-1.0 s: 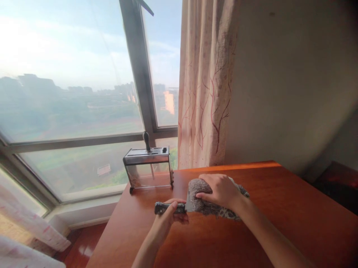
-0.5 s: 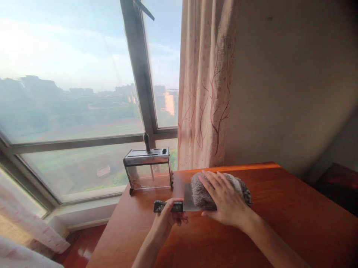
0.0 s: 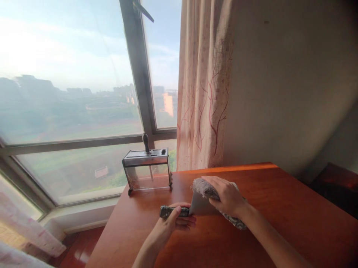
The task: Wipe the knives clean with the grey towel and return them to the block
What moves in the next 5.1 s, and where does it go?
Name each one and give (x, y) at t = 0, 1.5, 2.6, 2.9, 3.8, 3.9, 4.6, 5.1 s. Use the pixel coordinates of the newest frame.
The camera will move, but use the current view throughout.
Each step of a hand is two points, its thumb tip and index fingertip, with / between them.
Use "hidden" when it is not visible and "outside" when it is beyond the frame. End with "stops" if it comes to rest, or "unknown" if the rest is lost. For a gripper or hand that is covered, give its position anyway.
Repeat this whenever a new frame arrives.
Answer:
steel cleaver with black handle: (197, 205) (191, 212) (188, 200) (192, 201) (190, 198) (190, 198) (186, 210) (193, 201)
grey fluffy towel: (217, 199) (212, 204) (217, 197) (222, 199) (220, 194) (221, 194) (205, 201) (219, 199)
left hand: (180, 206)/(189, 207) (178, 207)/(187, 209) (167, 199)/(176, 204) (170, 200)/(180, 205) (167, 199)/(177, 203) (168, 199)/(177, 203) (176, 202)/(183, 206) (172, 200)/(182, 205)
right hand: (212, 197)/(202, 179) (202, 211)/(195, 187) (208, 207)/(204, 188) (212, 207)/(210, 192) (212, 203)/(208, 185) (213, 203)/(209, 185) (193, 211)/(197, 194) (209, 209)/(207, 189)

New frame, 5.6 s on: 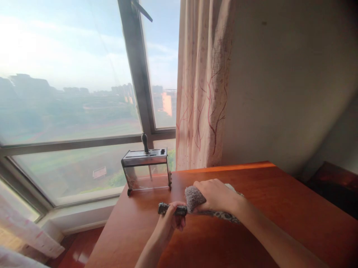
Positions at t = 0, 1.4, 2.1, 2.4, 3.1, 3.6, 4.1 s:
steel cleaver with black handle: (187, 209) (192, 207) (185, 208) (189, 199) (188, 189) stops
grey fluffy towel: (206, 201) (211, 198) (204, 200) (221, 197) (218, 205) (224, 205) (219, 206)
left hand: (176, 202)/(184, 206) (176, 202)/(185, 207) (173, 201)/(182, 205) (167, 197)/(176, 202) (167, 196)/(175, 199) stops
right hand: (195, 211)/(198, 194) (202, 204)/(196, 186) (192, 207)/(196, 193) (214, 203)/(209, 190) (221, 188)/(218, 186) (219, 189)/(216, 184) (216, 191)/(215, 186)

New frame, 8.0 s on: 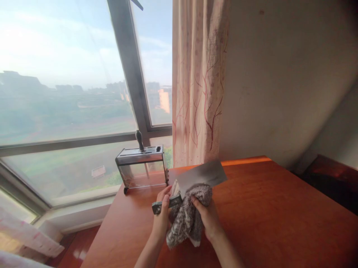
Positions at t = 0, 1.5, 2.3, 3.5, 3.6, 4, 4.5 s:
steel cleaver with black handle: hidden (195, 180) (197, 181) (195, 189) (196, 189) (193, 183) (198, 181)
grey fluffy towel: (187, 214) (208, 192) (193, 200) (216, 192) (218, 191) (216, 191) (199, 198)
right hand: (193, 196)/(192, 192) (222, 180)/(213, 176) (205, 187)/(195, 185) unknown

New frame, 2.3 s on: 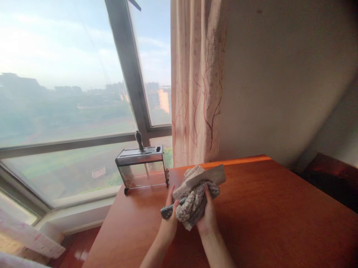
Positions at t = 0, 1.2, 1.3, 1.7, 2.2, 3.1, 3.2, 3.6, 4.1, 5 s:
steel cleaver with black handle: (197, 180) (195, 189) (196, 188) (193, 183) (198, 181) (193, 184) (194, 185) (200, 179) (186, 185) (182, 192)
grey fluffy towel: (194, 199) (216, 191) (218, 190) (216, 190) (199, 197) (190, 200) (190, 199) (195, 194) (177, 201) (161, 198)
left hand: (176, 198)/(175, 185) (176, 201)/(186, 212) (176, 201)/(187, 212) (172, 196)/(182, 206) (181, 199)/(185, 198) (169, 195)/(171, 185) (170, 194)/(170, 184) (163, 195)/(178, 191) (187, 204)/(182, 192) (163, 195)/(162, 186)

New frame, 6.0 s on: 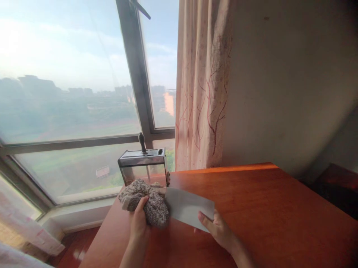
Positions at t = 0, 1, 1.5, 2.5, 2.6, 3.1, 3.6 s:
steel cleaver with black handle: (179, 205) (182, 201) (186, 201) (191, 194) (191, 194) (191, 193) (186, 200)
grey fluffy towel: (146, 202) (146, 203) (149, 200) (167, 210) (165, 207) (170, 210) hidden
left hand: (150, 196)/(145, 190) (143, 198)/(147, 187) (148, 197)/(149, 187) (166, 198)/(164, 193) (164, 198)/(162, 193) (170, 199)/(167, 194) unknown
right hand: (200, 213)/(196, 223) (207, 211)/(204, 214) (212, 206)/(210, 213) (209, 207)/(209, 217) (209, 206)/(210, 217) (209, 207)/(209, 217) (202, 214)/(202, 222)

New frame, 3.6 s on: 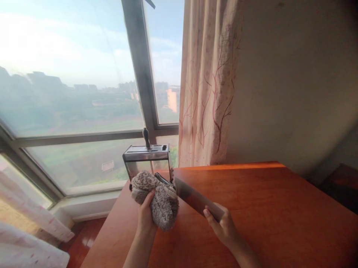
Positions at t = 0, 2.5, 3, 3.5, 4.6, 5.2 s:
steel cleaver with black handle: (189, 195) (178, 210) (184, 202) (186, 202) (197, 188) (183, 208)
grey fluffy towel: hidden (150, 198) (153, 197) (146, 207) hidden (161, 198)
right hand: (205, 210)/(205, 218) (194, 225)/(198, 232) (203, 211)/(205, 223) (213, 201)/(212, 209) (224, 198)/(223, 212) (195, 222)/(198, 230)

